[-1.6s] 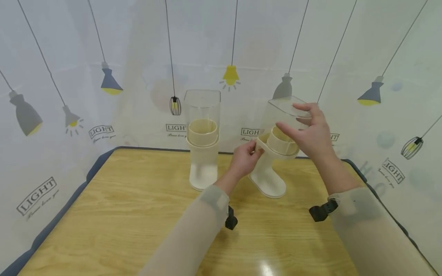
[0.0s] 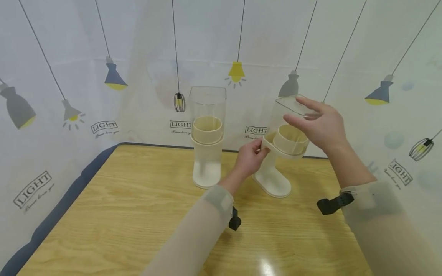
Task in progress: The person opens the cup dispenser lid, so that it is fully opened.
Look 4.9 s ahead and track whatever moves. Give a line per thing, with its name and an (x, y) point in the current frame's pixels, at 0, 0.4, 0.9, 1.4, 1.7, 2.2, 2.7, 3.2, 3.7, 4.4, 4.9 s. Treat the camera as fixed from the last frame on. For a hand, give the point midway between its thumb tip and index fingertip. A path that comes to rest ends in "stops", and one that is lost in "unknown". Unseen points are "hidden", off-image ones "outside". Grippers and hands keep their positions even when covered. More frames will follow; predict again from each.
clear plastic dispenser lid: (294, 124) (295, 124) (292, 125) (292, 125) (291, 124) (294, 124) (292, 125) (292, 126) (296, 125) (291, 122) (308, 115)
right hand: (288, 107) (289, 106) (286, 108) (285, 108) (285, 108) (293, 105) (287, 111) (286, 111) (290, 109) (285, 105) (307, 96)

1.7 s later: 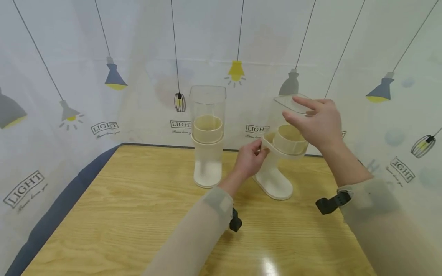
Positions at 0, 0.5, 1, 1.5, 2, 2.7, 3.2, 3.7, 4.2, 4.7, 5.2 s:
clear plastic dispenser lid: (292, 123) (294, 123) (293, 124) (293, 124) (297, 123) (292, 120) (309, 113) (342, 109) (370, 113) (380, 131) (375, 149)
right hand: (285, 107) (293, 103) (288, 109) (286, 110) (290, 107) (285, 104) (307, 94) (341, 91) (371, 95) (380, 110) (375, 129)

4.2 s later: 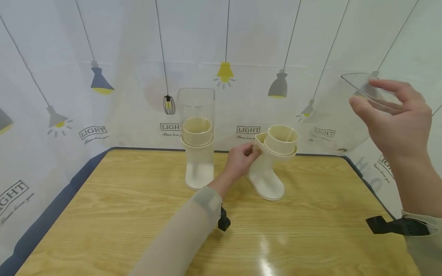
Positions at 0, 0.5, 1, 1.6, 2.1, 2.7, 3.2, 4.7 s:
clear plastic dispenser lid: (353, 113) (363, 129) (360, 147) (351, 159) (340, 166) (335, 167) (333, 165) (331, 165)
right hand: (353, 95) (362, 109) (359, 127) (348, 143) (340, 149) (333, 150) stops

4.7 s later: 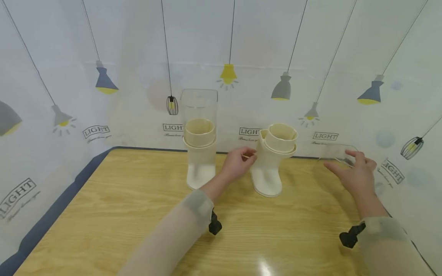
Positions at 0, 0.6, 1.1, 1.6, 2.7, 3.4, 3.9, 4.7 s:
clear plastic dispenser lid: (200, 117) (200, 117) (200, 117) (200, 117) (200, 117) (200, 117) (201, 120) (204, 125)
cream cup dispenser base: (200, 154) (200, 154) (200, 154) (200, 154) (200, 154) (201, 155) (202, 158) (203, 163)
left hand: (255, 154) (240, 178) (210, 182) (189, 180) (187, 149) (194, 139) (192, 144) (191, 156)
right hand: (333, 155) (338, 149) (318, 159) (288, 168) (221, 128) (199, 113) (205, 118) (207, 121)

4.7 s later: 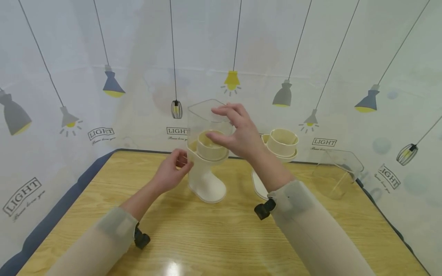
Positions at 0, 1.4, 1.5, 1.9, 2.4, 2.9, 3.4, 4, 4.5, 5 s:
clear plastic dispenser lid: (208, 129) (208, 131) (207, 130) (209, 129) (207, 129) (210, 128) (210, 125) (223, 117) (253, 110) (286, 115)
right hand: (212, 124) (209, 125) (209, 125) (212, 122) (206, 123) (209, 121) (209, 118) (226, 109) (255, 108) (288, 115)

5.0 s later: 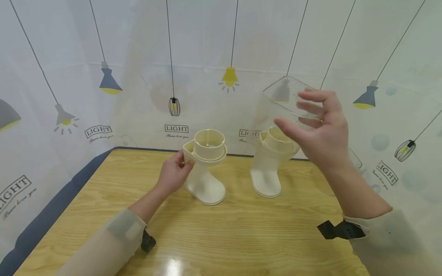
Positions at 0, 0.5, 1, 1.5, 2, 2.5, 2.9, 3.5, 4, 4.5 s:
clear plastic dispenser lid: (285, 111) (321, 123) (341, 143) (354, 161) (357, 182) (358, 194) (354, 198) stops
cream cup dispenser base: (204, 166) (203, 165) (203, 163) (203, 163) (204, 161) (204, 159) (205, 158) stops
left hand: (196, 154) (194, 150) (194, 151) (193, 152) (194, 150) (195, 148) (196, 147) stops
right hand: (286, 111) (323, 119) (351, 136) (365, 152) (361, 172) (360, 183) (362, 186) stops

